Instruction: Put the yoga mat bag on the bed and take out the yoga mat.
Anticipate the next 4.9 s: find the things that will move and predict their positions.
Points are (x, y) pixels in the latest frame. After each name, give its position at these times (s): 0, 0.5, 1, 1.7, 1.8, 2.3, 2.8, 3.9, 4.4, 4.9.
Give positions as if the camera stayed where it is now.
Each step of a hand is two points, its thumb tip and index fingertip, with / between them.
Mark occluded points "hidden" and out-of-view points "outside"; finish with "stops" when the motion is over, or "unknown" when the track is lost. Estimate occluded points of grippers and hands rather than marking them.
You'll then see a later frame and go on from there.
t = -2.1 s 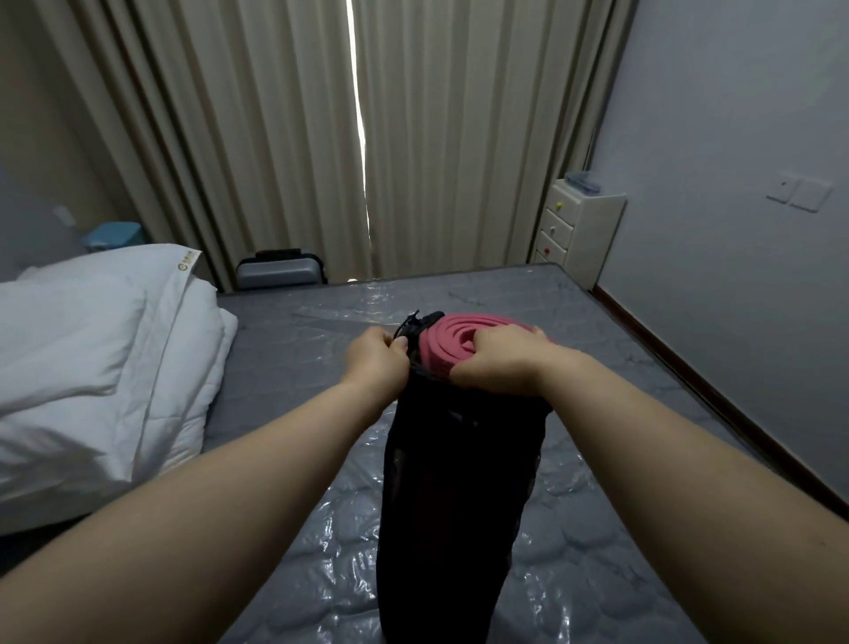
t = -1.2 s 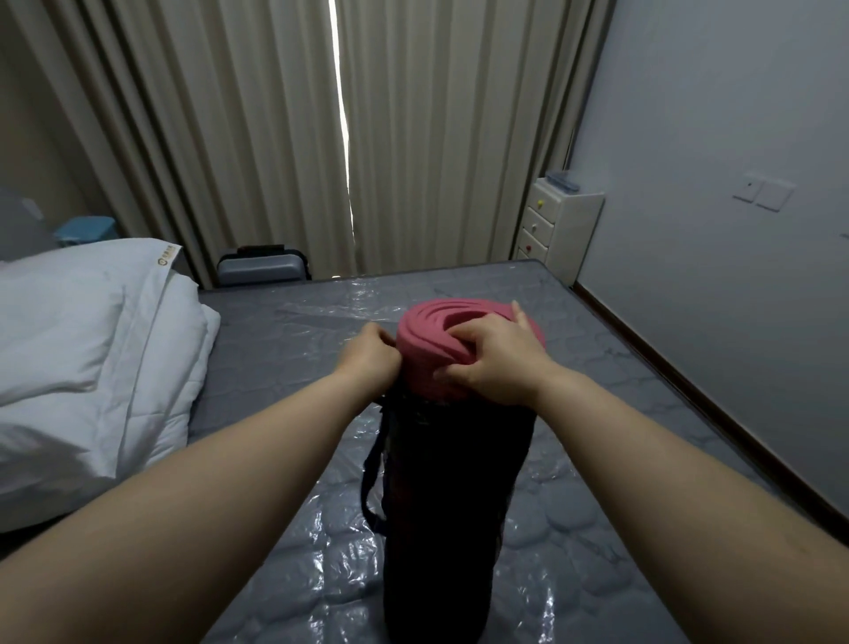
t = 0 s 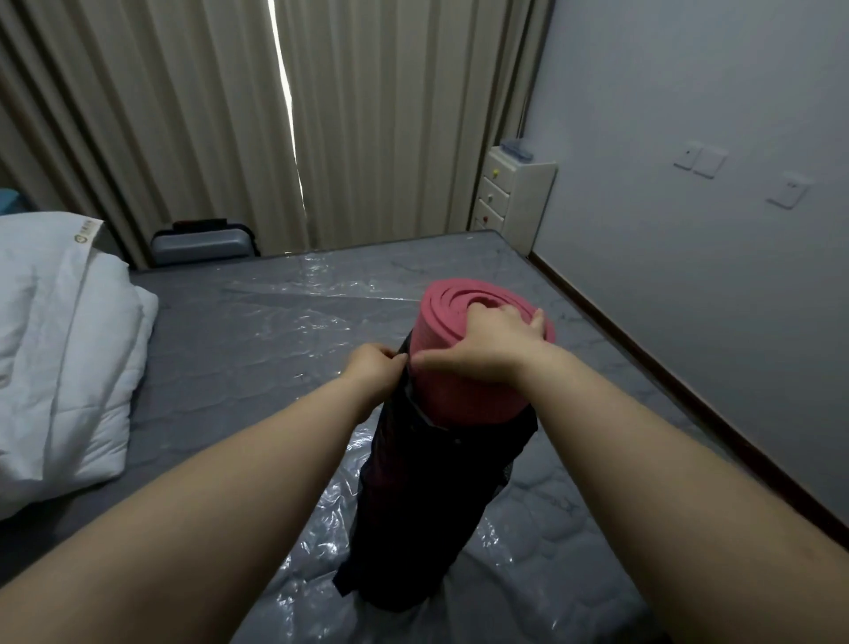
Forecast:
black mesh yoga mat bag: (427, 502) (424, 514) (439, 516) (474, 511) (482, 513) (497, 482) (387, 496) (381, 506) (472, 488) (496, 494)
rolled pink yoga mat: (467, 365) (448, 367) (472, 370) (485, 359) (493, 359) (500, 347) (438, 355) (448, 370) (526, 378) (520, 360)
left hand: (408, 355)/(409, 371) (414, 417)/(405, 373) (405, 380)/(411, 385) (434, 364)/(439, 381) (443, 379)/(437, 398) (419, 391)/(422, 390) (384, 425)/(369, 426) (382, 417)/(365, 391) (468, 370)/(457, 381) (454, 401)/(450, 409)
right hand: (423, 362)/(466, 334) (444, 343)/(463, 309) (442, 336)/(465, 321) (514, 326)/(493, 319) (530, 327)/(502, 320) (460, 313)/(498, 309) (402, 316)/(429, 309) (451, 345)/(468, 316) (540, 371)/(533, 354) (520, 330)/(528, 334)

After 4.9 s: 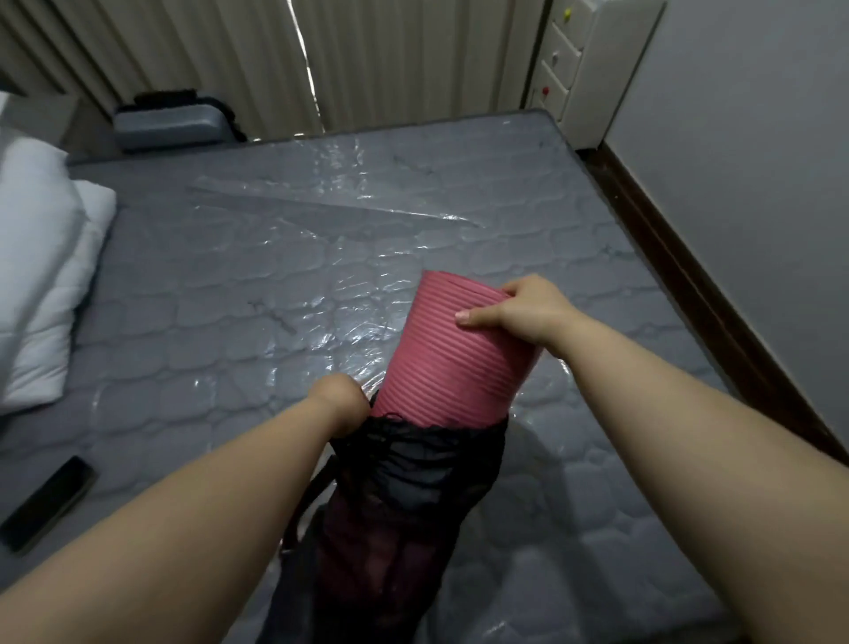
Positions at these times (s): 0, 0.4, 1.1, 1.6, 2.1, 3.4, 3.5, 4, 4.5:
black mesh yoga mat bag: (387, 538) (316, 542) (291, 544) (297, 570) (305, 584) (287, 593) (291, 591) (280, 606) (283, 637)
rolled pink yoga mat: (448, 365) (306, 359) (253, 382) (274, 390) (289, 395) (252, 405) (255, 404) (252, 417) (269, 431)
left hand: (360, 400)/(363, 402) (263, 420)/(270, 422) (247, 465)/(244, 445) (251, 483)/(256, 477) (257, 487)/(261, 487) (240, 528)/(239, 494) (257, 519)/(253, 486) (238, 518)/(245, 504) (239, 576)/(248, 567)
right hand: (452, 319)/(477, 318) (325, 351)/(342, 298) (310, 429)/(306, 411) (340, 455)/(341, 454) (358, 484)/(349, 479) (325, 482)/(317, 461) (329, 488)/(319, 470) (317, 507)/(316, 505) (304, 518)/(298, 518)

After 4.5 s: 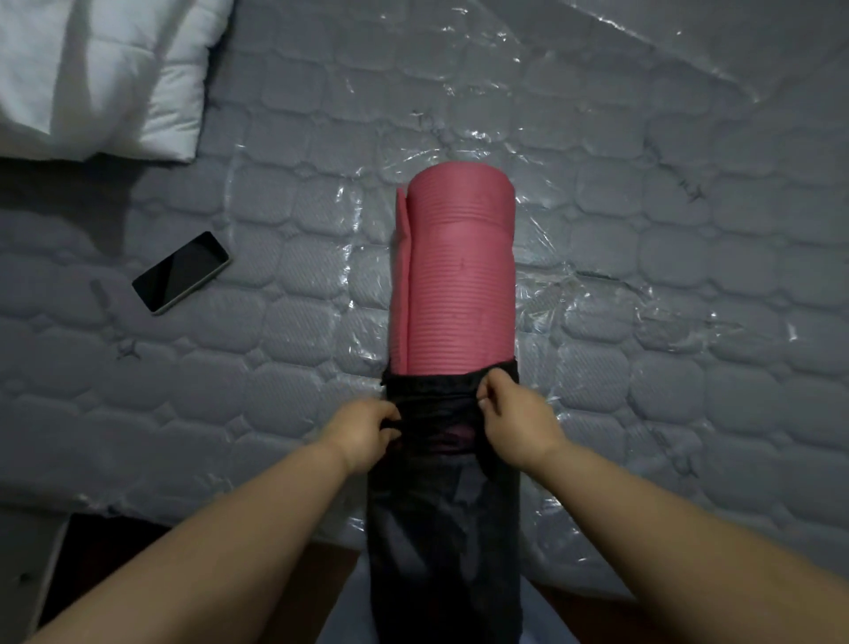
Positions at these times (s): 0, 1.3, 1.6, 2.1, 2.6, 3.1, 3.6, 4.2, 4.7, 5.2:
black mesh yoga mat bag: (443, 507) (374, 508) (363, 513) (369, 515) (368, 528) (334, 500) (341, 505) (390, 525) (370, 552) (336, 539)
rolled pink yoga mat: (456, 285) (346, 282) (337, 283) (352, 278) (377, 290) (328, 280) (332, 285) (364, 309) (386, 313) (338, 305)
left hand: (393, 426)/(398, 419) (335, 412)/(341, 407) (323, 418)/(328, 416) (323, 438)/(329, 437) (309, 465)/(316, 460) (319, 450)/(315, 409) (309, 433)/(321, 413) (343, 478)/(356, 461) (315, 507)/(330, 489) (285, 507)/(272, 457)
right hand: (483, 399)/(482, 399) (423, 408)/(410, 377) (416, 397)/(412, 394) (414, 410)/(413, 409) (369, 439)/(372, 438) (393, 439)/(398, 375) (404, 430)/(394, 416) (423, 455)/(430, 450) (368, 484)/(383, 480) (409, 491)/(399, 446)

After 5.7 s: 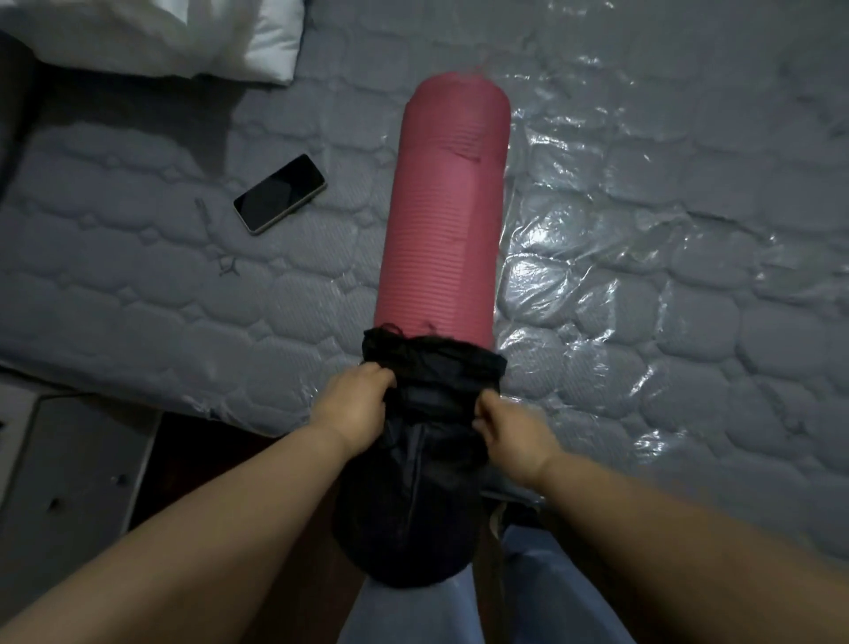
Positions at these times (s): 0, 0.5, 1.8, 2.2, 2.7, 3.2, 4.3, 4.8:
black mesh yoga mat bag: (422, 458) (422, 449) (429, 425) (465, 426) (450, 453) (447, 455) (331, 348) (359, 375)
rolled pink yoga mat: (444, 226) (442, 223) (499, 209) (504, 203) (484, 235) (531, 252) (537, 260) (556, 298)
left hand: (377, 393)/(393, 380) (371, 400)/(388, 378) (416, 405)/(430, 359) (447, 374)/(452, 364) (419, 429)/(425, 420) (411, 402)/(405, 380) (312, 344)/(303, 319) (328, 339)/(326, 339)
right hand: (477, 416)/(483, 414) (484, 368)/(484, 367) (490, 430)/(497, 378) (528, 362)/(525, 356) (503, 421)/(509, 423) (505, 432)/(501, 429) (424, 310)/(413, 249) (431, 375)/(432, 305)

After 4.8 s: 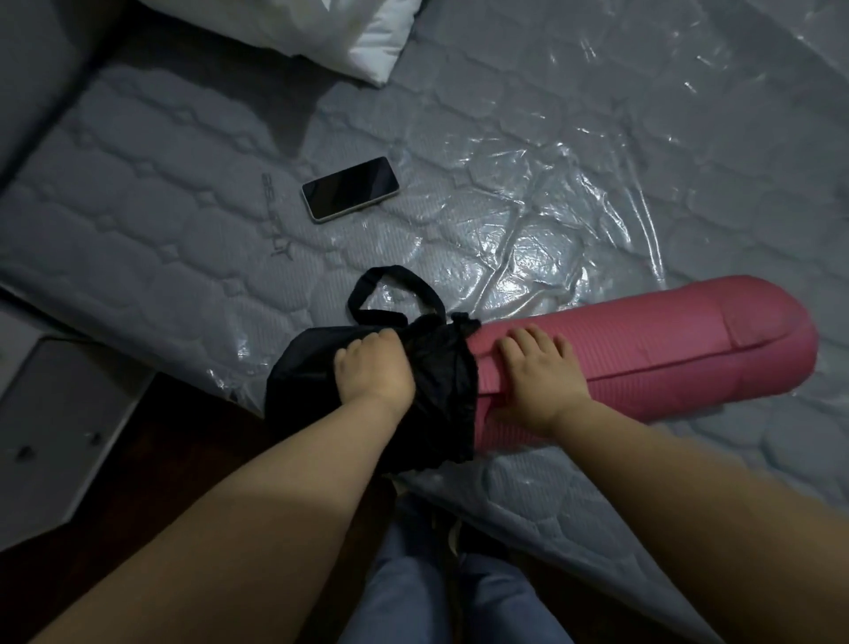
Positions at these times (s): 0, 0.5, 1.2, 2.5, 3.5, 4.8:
black mesh yoga mat bag: (414, 393) (401, 405) (409, 443) (351, 337) (334, 352) (357, 337)
rolled pink yoga mat: (634, 361) (627, 375) (629, 404) (570, 379) (582, 429) (513, 430)
left hand: (391, 350)/(386, 348) (377, 380)/(368, 353) (376, 389)/(378, 379) (331, 359)/(331, 362) (398, 348)/(373, 326) (338, 280)/(322, 290)
right hand: (486, 409)/(498, 338) (462, 431)/(458, 342) (478, 423)/(487, 361) (420, 420)/(445, 313) (428, 426)/(461, 359) (437, 381)/(456, 325)

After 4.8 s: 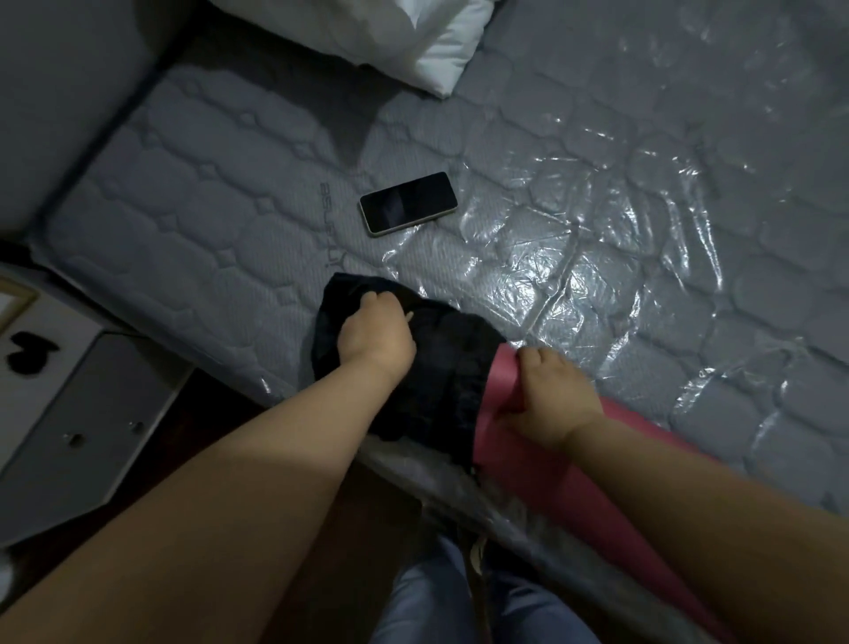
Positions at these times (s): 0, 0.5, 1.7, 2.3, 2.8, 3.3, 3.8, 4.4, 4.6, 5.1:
black mesh yoga mat bag: (418, 365) (434, 354) (387, 380) (390, 377) (289, 368) outside outside outside outside outside
rolled pink yoga mat: (577, 478) (600, 459) (625, 396) (586, 381) (532, 386) (334, 543) hidden hidden hidden hidden
left hand: (404, 307)/(386, 314) (449, 314)/(405, 300) (325, 326)/(316, 338) (371, 386)/(380, 353) (246, 356)/(258, 342) outside outside outside outside outside
right hand: (497, 418)/(518, 360) (476, 429)/(509, 321) (495, 389)/(506, 310) (435, 357)/(442, 308) (422, 359)/(428, 304) outside outside outside outside outside

